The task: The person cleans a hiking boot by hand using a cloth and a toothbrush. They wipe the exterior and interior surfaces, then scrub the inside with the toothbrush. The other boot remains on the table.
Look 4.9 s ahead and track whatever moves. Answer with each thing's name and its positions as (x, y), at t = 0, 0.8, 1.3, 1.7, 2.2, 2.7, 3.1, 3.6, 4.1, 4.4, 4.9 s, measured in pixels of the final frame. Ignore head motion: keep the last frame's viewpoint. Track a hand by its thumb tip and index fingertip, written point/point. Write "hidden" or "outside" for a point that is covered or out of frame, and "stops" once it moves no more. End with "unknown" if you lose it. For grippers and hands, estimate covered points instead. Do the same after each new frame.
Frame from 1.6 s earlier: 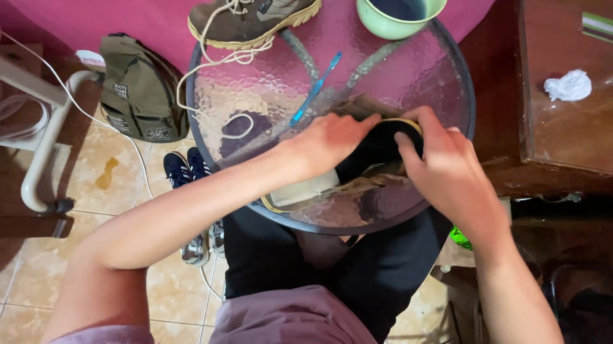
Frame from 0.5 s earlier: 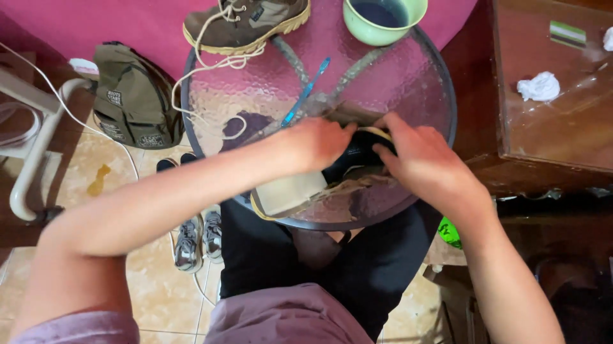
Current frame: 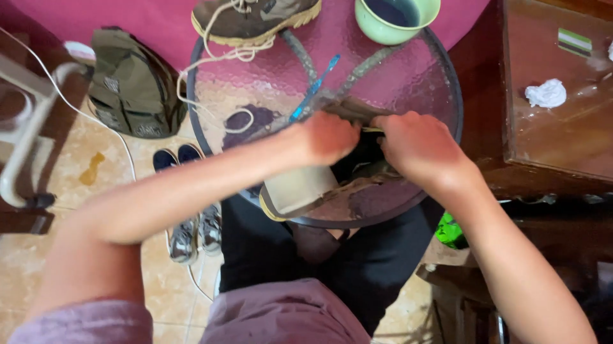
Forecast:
unlaced brown hiking boot: (335, 167) (324, 167) (322, 165) (324, 165) (328, 169) (332, 176) (330, 178) (336, 181) (332, 181) (333, 177) (333, 176)
black insole with yellow edge: (362, 155) (338, 155) (338, 158) (339, 163) (346, 169) (355, 183) (353, 186) (352, 186) (348, 191) (349, 187) (351, 184)
left hand: (346, 139)/(351, 133) (293, 191)/(316, 165) (294, 187)/(307, 181) (285, 198)/(293, 172) (298, 204)/(298, 175) (296, 208)/(298, 191) (297, 207)/(294, 185) (301, 209)/(299, 175) (297, 206)/(290, 170) (299, 206)/(290, 170) (293, 205)/(283, 166)
right hand: (387, 142)/(381, 131) (361, 137)/(359, 136) (355, 148)/(347, 143) (355, 150)/(360, 157) (338, 164)/(353, 165) (339, 171)/(358, 176) (336, 178)/(343, 178) (353, 176)/(364, 177) (332, 178)/(346, 178) (343, 176)/(346, 172) (353, 183)/(362, 173)

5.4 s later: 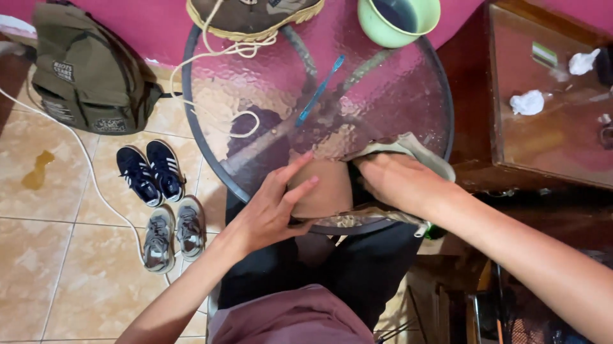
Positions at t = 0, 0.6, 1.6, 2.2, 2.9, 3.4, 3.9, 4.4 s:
unlaced brown hiking boot: (352, 185) (353, 182) (357, 179) (364, 184) (366, 180) (366, 179) (363, 178) (360, 172)
black insole with yellow edge: (359, 189) (361, 175) hidden (407, 175) (398, 176) (401, 176) (400, 179) (397, 179)
left hand: (318, 213)/(322, 178) (315, 221)/(308, 148) (315, 219)/(312, 148) (368, 183)/(381, 183) (368, 175)/(370, 169) (385, 187)/(405, 177) (367, 181)/(386, 169) (364, 180)/(383, 169)
right hand: (357, 188)/(366, 179) (338, 179)/(342, 172) (363, 177)/(367, 171) (428, 176)/(432, 146) (435, 175)/(433, 160) (435, 178)/(438, 161) (432, 178)/(435, 161) (431, 178)/(432, 173)

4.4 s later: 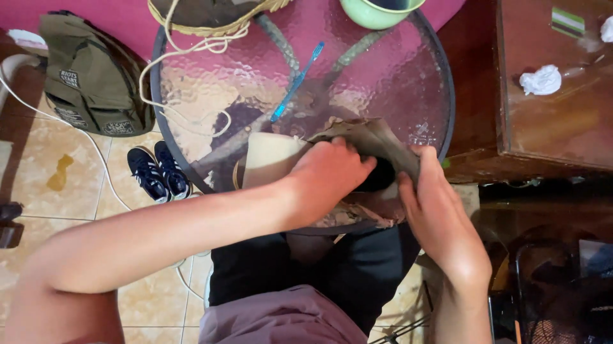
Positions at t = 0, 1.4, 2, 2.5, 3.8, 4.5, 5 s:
unlaced brown hiking boot: (331, 170) (328, 177) (331, 171) (335, 164) (324, 162) (322, 166) (314, 164)
black insole with yellow edge: (378, 176) hidden (370, 181) (353, 173) (325, 168) (330, 166) (322, 168)
left hand: (341, 178)/(361, 166) (366, 177)/(370, 171) (357, 168)/(368, 165) (317, 166)/(313, 161) (277, 198)/(262, 118) (274, 197)/(260, 131) (276, 200)/(253, 122)
right hand: (403, 176)/(407, 169) (395, 177)/(398, 159) (397, 178)/(402, 162) (392, 167)/(395, 147) (323, 174)/(330, 148) (331, 170)/(343, 159) (312, 157)/(315, 168)

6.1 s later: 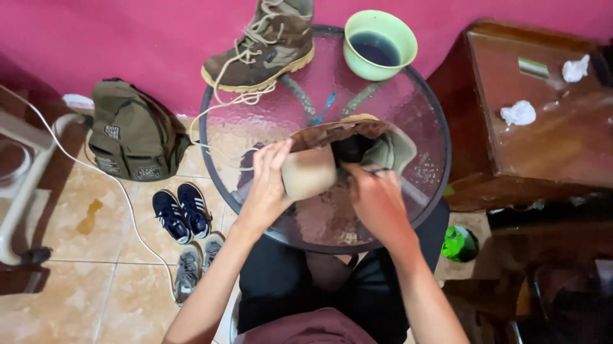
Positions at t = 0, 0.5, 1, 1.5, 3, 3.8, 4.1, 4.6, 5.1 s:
unlaced brown hiking boot: (341, 156) (344, 157) (349, 159) (350, 160) (347, 169) (346, 169) (353, 165) stops
black insole with yellow edge: (351, 150) (366, 146) (365, 149) (369, 146) hidden hidden (368, 160) stops
left hand: (311, 190)/(289, 140) (310, 190)/(291, 138) (315, 192)/(303, 148) (318, 196)/(305, 148) (317, 195)/(311, 156) (315, 190)/(308, 148) (312, 192)/(303, 144) stops
right hand: (350, 181)/(344, 168) (346, 175)/(335, 152) (348, 163)/(353, 157) (338, 158)/(343, 164) (337, 179)/(342, 191) (352, 189)/(349, 168) (360, 190)/(356, 174) (351, 182)/(351, 162) (360, 181)/(365, 182)

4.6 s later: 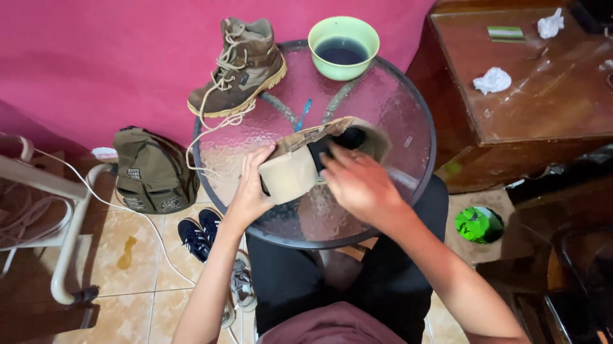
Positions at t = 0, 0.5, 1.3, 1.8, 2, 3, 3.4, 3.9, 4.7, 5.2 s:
unlaced brown hiking boot: (321, 156) (322, 159) (311, 157) (314, 160) (312, 155) (311, 148) (315, 147) (314, 145) (313, 141) (306, 147)
black insole with yellow edge: (333, 145) (334, 149) (329, 146) (325, 144) (329, 143) (342, 145) (349, 150) (345, 150) (348, 144) (329, 148)
left hand: (290, 193)/(274, 148) (294, 193)/(274, 152) (342, 169)/(349, 161) (345, 156)/(349, 161) (341, 153)/(345, 147) (352, 141)/(352, 139) (341, 136)/(353, 126) (324, 146)/(331, 142) (331, 134)/(333, 143) (285, 139)/(260, 104)
right hand: (325, 175)/(323, 158) (331, 173)/(340, 174) (368, 153)/(371, 122) (369, 154)/(373, 127) (366, 152)/(370, 129) (362, 158)/(360, 149) (364, 152)/(368, 140) (367, 158)/(372, 142) (367, 154)/(371, 137) (361, 161)/(360, 125)

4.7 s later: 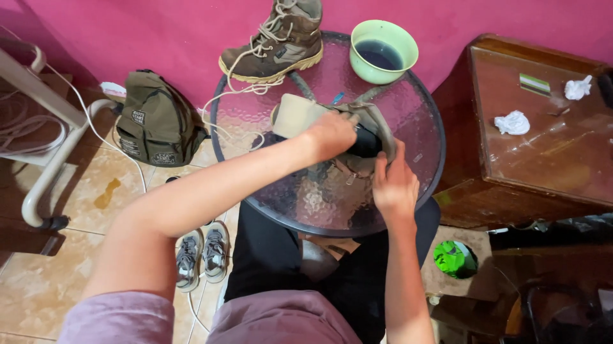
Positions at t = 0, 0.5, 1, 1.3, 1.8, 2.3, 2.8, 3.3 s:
black insole with yellow edge: (364, 142) (352, 137) (338, 133) (338, 138) (335, 133) (334, 124) (349, 122) hidden
left hand: (349, 129)/(349, 139) (310, 117)/(297, 75) (302, 132)/(284, 111) (300, 134)/(285, 118) (294, 134)/(286, 122) (295, 135)/(288, 119) (302, 134)/(296, 114) (369, 136)/(371, 118)
right hand: (383, 155)/(390, 140) (378, 158)/(389, 123) (350, 137)/(350, 133) (349, 139)/(351, 141) (331, 120)/(334, 121) (330, 136)/(338, 122) (337, 146)/(342, 153) (363, 158)/(379, 148)

